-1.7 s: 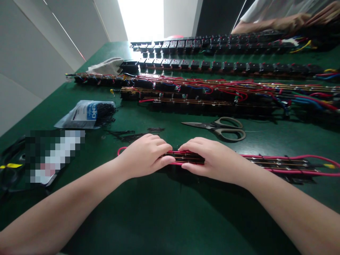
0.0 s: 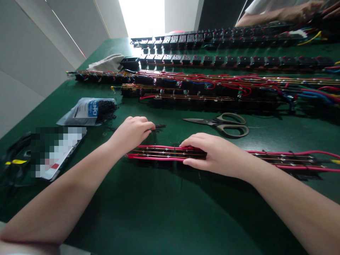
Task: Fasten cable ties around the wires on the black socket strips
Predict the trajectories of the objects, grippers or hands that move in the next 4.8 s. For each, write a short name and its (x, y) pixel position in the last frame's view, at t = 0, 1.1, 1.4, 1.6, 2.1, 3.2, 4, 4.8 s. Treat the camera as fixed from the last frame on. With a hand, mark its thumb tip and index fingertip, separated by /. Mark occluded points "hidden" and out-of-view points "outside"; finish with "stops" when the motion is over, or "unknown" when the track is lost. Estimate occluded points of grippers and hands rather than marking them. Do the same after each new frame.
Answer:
black cable tie: hidden hidden hidden hidden hidden (161, 132) (177, 149) (185, 151)
left hand: (150, 129)/(154, 130) (151, 130)/(158, 129) (145, 127)/(151, 127) (146, 128)/(150, 128) (144, 130)/(148, 129) (158, 129)/(159, 133) (175, 149)/(177, 145) (179, 156)/(185, 152)
right hand: (183, 162)/(180, 150) (182, 162)/(180, 150) (183, 162)/(180, 150) (183, 162)/(179, 151) (182, 162)/(180, 150) (182, 163)/(180, 151) (180, 161)/(175, 155) (184, 151)/(184, 155)

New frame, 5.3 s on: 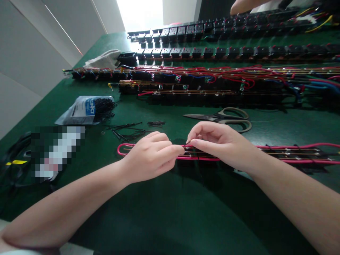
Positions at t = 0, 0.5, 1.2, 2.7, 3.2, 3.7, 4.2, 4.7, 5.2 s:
black socket strip with red wire loop: (265, 154) (266, 153) (273, 154) (256, 154) (257, 154) (255, 154) (255, 154) (256, 155) (254, 158)
black cable tie: (186, 145) (189, 141) (194, 140) (182, 138) (180, 141) (179, 142) (179, 145) (176, 149) (175, 150)
left hand: (176, 153)/(181, 153) (182, 157)/(180, 158) (185, 165)/(182, 155) (171, 156)/(174, 146) (172, 155)/(174, 147) (175, 157)/(174, 145) (177, 157)/(174, 144) (175, 157)/(171, 145) (178, 158)/(171, 146)
right hand: (187, 142)/(189, 143) (191, 135)/(191, 136) (194, 132)/(195, 131) (183, 129)/(183, 127) (180, 138)/(179, 139) (179, 141)/(176, 142) (178, 142)/(176, 143) (178, 146)/(176, 147) (178, 146)/(175, 147)

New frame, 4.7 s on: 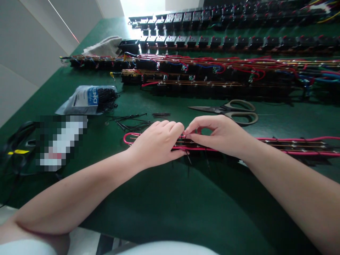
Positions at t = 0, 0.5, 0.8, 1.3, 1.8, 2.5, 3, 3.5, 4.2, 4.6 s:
left hand: (183, 148)/(179, 136) (186, 149)/(179, 137) (189, 151)/(179, 138) (189, 149)/(178, 137) (188, 147)/(178, 137) stops

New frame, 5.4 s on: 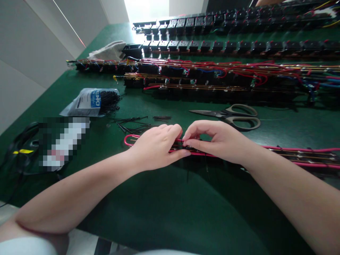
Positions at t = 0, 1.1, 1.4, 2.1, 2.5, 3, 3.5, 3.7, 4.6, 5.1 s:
black socket strip with red wire loop: (268, 154) (266, 153) (266, 153) (264, 154) (261, 155) (257, 147) (259, 143) (262, 145) (260, 141) (258, 142)
left hand: (188, 151)/(176, 142) (188, 151)/(177, 141) (188, 151)/(177, 142) (185, 151)/(185, 144) (187, 155)/(182, 159) (191, 170)/(180, 172) (183, 156)/(177, 157) (183, 153)/(176, 153) (185, 159)/(181, 158) (186, 159)/(177, 159)
right hand: (185, 143)/(184, 142) (186, 147)/(185, 146) (188, 148)/(192, 151) (194, 136)/(190, 134) (191, 146)/(186, 148) (190, 142)/(185, 149) (186, 149)/(179, 142) (184, 150)/(178, 139) (187, 146)/(178, 140) (187, 144)/(179, 140)

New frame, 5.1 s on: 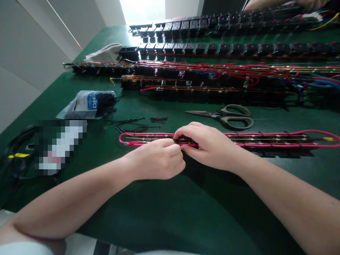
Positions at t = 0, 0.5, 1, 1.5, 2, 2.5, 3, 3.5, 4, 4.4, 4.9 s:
left hand: (182, 159)/(174, 159) (181, 149)/(177, 150) (182, 154)/(178, 156) (171, 142)/(175, 146) (173, 142)/(175, 143) (177, 145)/(177, 145) (176, 145)/(177, 148) (179, 154)/(178, 155) (179, 154)/(176, 156) (179, 153)/(175, 156) (177, 152)/(174, 155)
right hand: (183, 144)/(176, 140) (183, 141)/(175, 137) (182, 142)/(175, 136) (182, 144)/(176, 137) (179, 147)/(175, 138) (178, 146)/(176, 139) (177, 145)/(175, 137) (178, 143)/(176, 136) (181, 143)/(178, 129) (181, 144)/(177, 127) (183, 142)/(178, 141)

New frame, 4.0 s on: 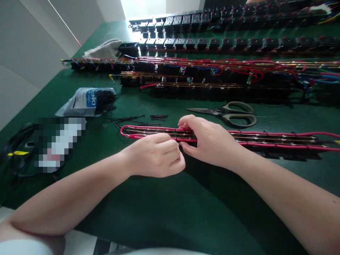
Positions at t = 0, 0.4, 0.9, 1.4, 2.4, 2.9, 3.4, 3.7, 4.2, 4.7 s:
left hand: (179, 153)/(177, 154) (180, 152)/(175, 154) (178, 150)/(174, 153) (178, 149)/(175, 150) (177, 150)/(175, 152) (178, 149)/(176, 149) (177, 153)/(176, 152) (177, 153)/(173, 154) (175, 151)/(171, 154) (177, 152)/(170, 156)
right hand: (182, 141)/(178, 127) (181, 142)/(177, 125) (184, 140)/(179, 139) (183, 141)/(177, 140) (181, 141)/(175, 132) (178, 140)/(179, 132) stops

